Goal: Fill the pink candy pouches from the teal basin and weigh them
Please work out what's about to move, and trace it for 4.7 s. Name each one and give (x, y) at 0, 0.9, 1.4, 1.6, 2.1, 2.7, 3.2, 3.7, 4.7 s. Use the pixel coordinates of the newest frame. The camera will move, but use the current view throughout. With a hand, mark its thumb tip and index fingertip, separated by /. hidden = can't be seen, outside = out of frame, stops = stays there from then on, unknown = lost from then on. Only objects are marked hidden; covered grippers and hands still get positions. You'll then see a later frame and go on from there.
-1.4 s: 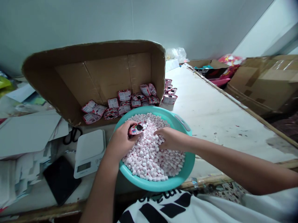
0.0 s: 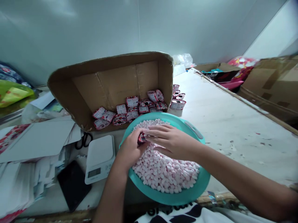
pink candy pouch: (142, 138) (147, 137) (148, 137) (148, 137) (90, 144) (96, 148) stops
pink candy pouch: (120, 120) (120, 120) (120, 120) (120, 120) (120, 120) (121, 120) (118, 108) (149, 134) (146, 138)
left hand: (148, 141)/(148, 132) (149, 142)/(148, 132) (150, 142)/(149, 134) (151, 142)/(149, 133) (97, 145)/(89, 141) (122, 119)/(123, 111) (125, 110)/(117, 105) (159, 139)/(144, 126) (148, 144)/(139, 140)
right hand: (154, 146)/(143, 141) (158, 144)/(164, 145) (159, 140)/(161, 136) (158, 140)/(155, 131) (158, 141)/(155, 135) (168, 164)/(155, 145) (175, 155)/(162, 149) (165, 145)/(164, 141) (175, 165)/(161, 136)

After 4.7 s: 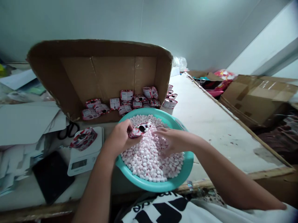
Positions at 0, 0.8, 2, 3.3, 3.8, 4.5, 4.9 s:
left hand: (141, 136)/(132, 133) (144, 139)/(146, 127) (144, 137)/(144, 126) (144, 137)/(144, 126) (145, 136)/(144, 127) (144, 135)/(141, 130) (142, 134)/(140, 128)
right hand: (163, 157)/(153, 131) (162, 142)/(156, 138) (161, 159)/(155, 139) (149, 132)/(142, 132) (150, 128)/(146, 127) (145, 129)/(139, 131) (141, 124)/(136, 126)

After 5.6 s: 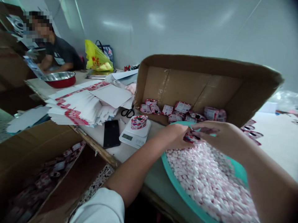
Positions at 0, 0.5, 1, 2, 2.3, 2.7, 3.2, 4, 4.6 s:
pink candy pouch: (192, 136) (195, 133) (201, 131) (200, 129) (200, 130) (199, 131) (199, 132) (197, 131) (199, 133)
left hand: (196, 146)/(193, 137) (186, 139)/(188, 121) (178, 137)/(183, 139) (181, 138)/(176, 137) (180, 140)/(177, 140) (180, 142)/(180, 142) (178, 142)/(180, 145) (149, 111)/(148, 109) (141, 116)/(141, 114)
right hand: (196, 132)/(192, 128) (191, 140)/(191, 132) (205, 137)/(206, 127) (204, 136)/(208, 130) (203, 136)/(209, 129) (204, 137)/(208, 129) (204, 138)/(208, 132) (202, 138)/(206, 132) (197, 136)/(202, 134)

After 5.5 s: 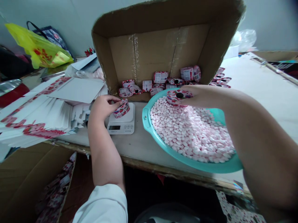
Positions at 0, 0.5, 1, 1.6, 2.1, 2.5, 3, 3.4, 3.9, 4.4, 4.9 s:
pink candy pouch: (121, 108) (121, 108) (121, 108) (120, 108) (131, 92) (286, 137) (257, 123) (242, 111) stops
pink candy pouch: (179, 98) (180, 98) (179, 99) (179, 99) (179, 99) (179, 99) (179, 99) (182, 98) (125, 92) (122, 109) (122, 109)
left hand: (122, 102)/(120, 101) (100, 93)/(99, 85) (101, 93)/(102, 87) (117, 99)/(115, 95) (135, 100)/(129, 79) (263, 126)/(253, 92) (185, 111)/(181, 106) (193, 99)/(194, 84) (131, 95)/(127, 86) (103, 117)/(105, 114) (98, 122)/(101, 122)
right hand: (176, 103)/(179, 98) (173, 101)/(175, 88) (175, 92)/(173, 82) (171, 90)/(167, 83) (163, 103)/(160, 64) outside (265, 130)/(261, 117) outside (271, 140)/(270, 126) (181, 136)/(175, 123) (188, 126)/(183, 125)

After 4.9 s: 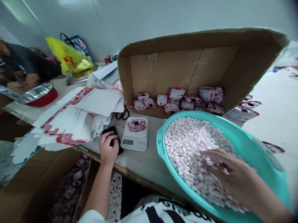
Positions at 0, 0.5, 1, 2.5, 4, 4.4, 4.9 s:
pink candy pouch: (136, 125) (136, 125) (136, 121) (192, 136) (191, 135) (194, 139) (191, 140)
left hand: (114, 137)/(117, 137) (117, 136)/(118, 134) (141, 126)/(136, 119) (200, 146)/(194, 132) (196, 145)/(190, 131) (198, 146)/(194, 134) (199, 149)/(194, 136)
right hand: (205, 161)/(199, 156) (211, 157)/(205, 151) (199, 169)/(191, 154) (208, 142)/(203, 139) (209, 156)/(206, 149) (222, 138)/(217, 129) (203, 138)/(197, 132)

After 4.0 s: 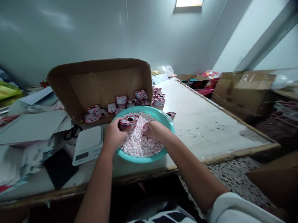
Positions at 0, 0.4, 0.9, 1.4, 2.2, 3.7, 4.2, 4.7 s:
pink candy pouch: (128, 123) (130, 124) (129, 125) (130, 125) (131, 124) (86, 130) (82, 133) (82, 133)
left hand: (131, 127)/(127, 120) (133, 127)/(129, 120) (133, 129)/(129, 122) (133, 129)/(130, 122) (135, 129)/(130, 122) (85, 136)/(83, 126) (78, 120)/(71, 114) (70, 113)/(65, 113)
right hand: (145, 133)/(143, 129) (140, 115)/(137, 112) (130, 119)/(126, 117) (135, 119)/(128, 116) (135, 122)/(132, 119) (131, 126)/(132, 117) (133, 126)/(129, 120) (130, 120)/(132, 116)

